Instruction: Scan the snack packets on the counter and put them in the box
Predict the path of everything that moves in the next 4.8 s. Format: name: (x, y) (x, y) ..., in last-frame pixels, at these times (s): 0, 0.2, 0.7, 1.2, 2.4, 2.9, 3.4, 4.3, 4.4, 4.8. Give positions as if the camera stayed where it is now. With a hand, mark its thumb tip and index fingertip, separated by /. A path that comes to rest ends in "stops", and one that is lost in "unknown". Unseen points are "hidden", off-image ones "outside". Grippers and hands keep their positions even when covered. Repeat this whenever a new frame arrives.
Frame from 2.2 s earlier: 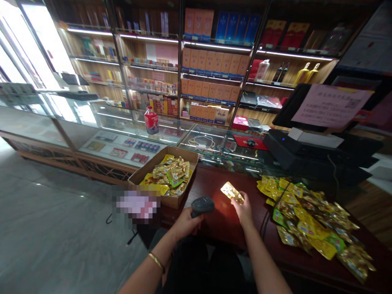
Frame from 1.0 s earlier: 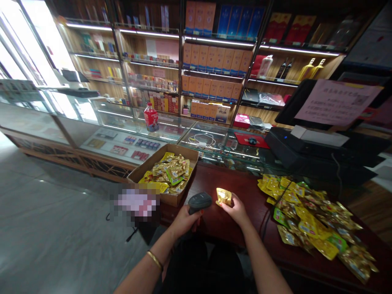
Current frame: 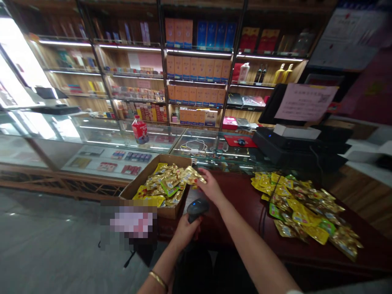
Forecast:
yellow snack packet: hidden hidden hidden (237, 202) (227, 207) (227, 209) (208, 184) hidden hidden hidden
yellow snack packet: hidden hidden hidden (260, 195) (260, 195) (260, 195) (260, 195) (260, 195) (248, 198) (238, 194)
left hand: (206, 216)/(201, 224) (205, 216)/(200, 225) (206, 216)/(199, 229) (207, 218)/(201, 227) (206, 221)/(201, 234) (207, 224)/(202, 230) (206, 222)/(202, 228) (206, 221)/(201, 228) stops
right hand: (197, 181)/(199, 172) (199, 174)/(199, 169) (244, 190)/(252, 187) (237, 201)/(240, 192) (227, 208)/(227, 197) (226, 210)/(226, 198) (206, 183)/(209, 174) (241, 203)/(242, 194) (245, 201)/(253, 194) (243, 198)/(245, 192)

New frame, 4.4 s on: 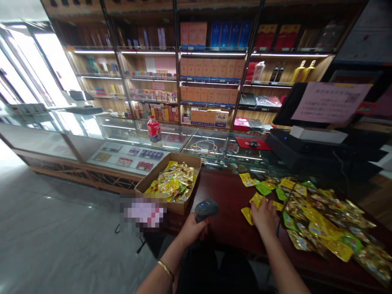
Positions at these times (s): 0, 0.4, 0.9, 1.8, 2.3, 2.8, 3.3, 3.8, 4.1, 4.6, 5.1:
yellow snack packet: (257, 199) (246, 195) (237, 190) (238, 193) (226, 187) hidden hidden hidden hidden hidden hidden
yellow snack packet: (248, 215) (248, 215) (248, 215) (248, 215) (248, 215) (241, 212) (236, 211) (228, 203) (232, 200) (229, 201) hidden
right hand: (253, 203)/(262, 197) (251, 200)/(254, 194) (237, 191)/(240, 188) (235, 198)/(235, 197) (226, 190)/(225, 186) (240, 198)/(248, 193) (239, 197)/(238, 195) (234, 201)/(239, 193) (236, 201)/(241, 192) (235, 201)/(241, 193) (214, 166)/(215, 162)

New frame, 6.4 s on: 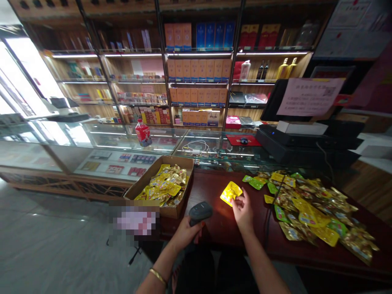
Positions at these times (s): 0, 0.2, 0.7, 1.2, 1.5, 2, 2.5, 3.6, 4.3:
yellow snack packet: (231, 194) (230, 194) (194, 169) hidden hidden hidden hidden hidden hidden
green snack packet: (254, 182) (254, 182) (254, 182) (247, 183) (232, 195) (231, 199) (227, 196) stops
right hand: (232, 198)/(241, 189) (231, 198)/(239, 190) (202, 170)/(206, 163) (238, 189)/(243, 187) (235, 195)/(238, 189) (233, 194)/(234, 190) (230, 198)/(231, 193) stops

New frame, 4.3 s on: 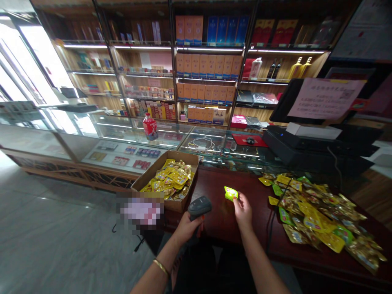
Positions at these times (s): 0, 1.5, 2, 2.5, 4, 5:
dark gray barcode scanner: (199, 208) (200, 208) (200, 208) (199, 208) (203, 210) (207, 211)
green snack packet: (231, 194) (229, 194) (238, 196) (243, 196) hidden (234, 199)
left hand: (206, 216)/(202, 228) (207, 216)/(203, 224) (206, 216)/(202, 227) (206, 216)/(202, 227) (210, 218)/(204, 227) (214, 219)/(207, 228)
right hand: (234, 197)/(236, 193) (235, 198)/(232, 193) (241, 199)/(241, 190) (242, 194)/(239, 195) unknown

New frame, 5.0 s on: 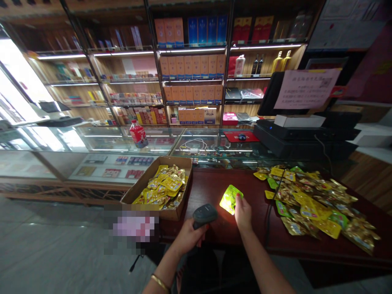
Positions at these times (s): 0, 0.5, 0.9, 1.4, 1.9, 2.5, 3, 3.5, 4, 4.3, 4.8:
dark gray barcode scanner: (204, 216) (205, 216) (202, 213) (200, 214) (199, 212) (199, 212) (201, 210) (199, 210) (202, 216) (203, 215) (205, 216)
green snack packet: (231, 199) (230, 198) (207, 174) (167, 171) stops
gold foil snack packet: hidden hidden hidden hidden hidden hidden (288, 194) (266, 208) (231, 198) (228, 199) (227, 200)
left hand: (211, 225)/(205, 235) (211, 225)/(205, 233) (209, 220)/(203, 226) (207, 221)/(201, 232) (208, 220)/(201, 232) (208, 219)/(202, 229) (209, 221)/(203, 228) (208, 220)/(203, 226) (209, 226)/(203, 235) stops
right hand: (237, 194)/(232, 201) (236, 195)/(232, 201) (218, 175)/(215, 179) (244, 170)/(245, 166) (276, 188)/(280, 180) (290, 193)/(295, 189) (283, 192)/(284, 182) (269, 203)/(269, 193) (238, 198)/(234, 192) (234, 198)/(230, 192) (234, 198)/(229, 193)

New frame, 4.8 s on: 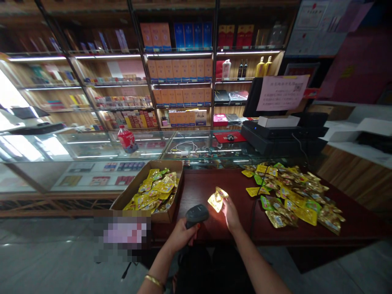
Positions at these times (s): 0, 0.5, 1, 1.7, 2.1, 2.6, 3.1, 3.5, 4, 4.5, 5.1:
right hand: (223, 197)/(219, 192) (222, 197)/(218, 193) (221, 198)/(219, 193) (214, 203)/(216, 195) (216, 202)/(223, 188) (213, 207)/(210, 194) (212, 211)/(208, 199) (213, 207)/(209, 202) (212, 207)/(209, 199) (211, 209)/(211, 194) (214, 206)/(213, 193)

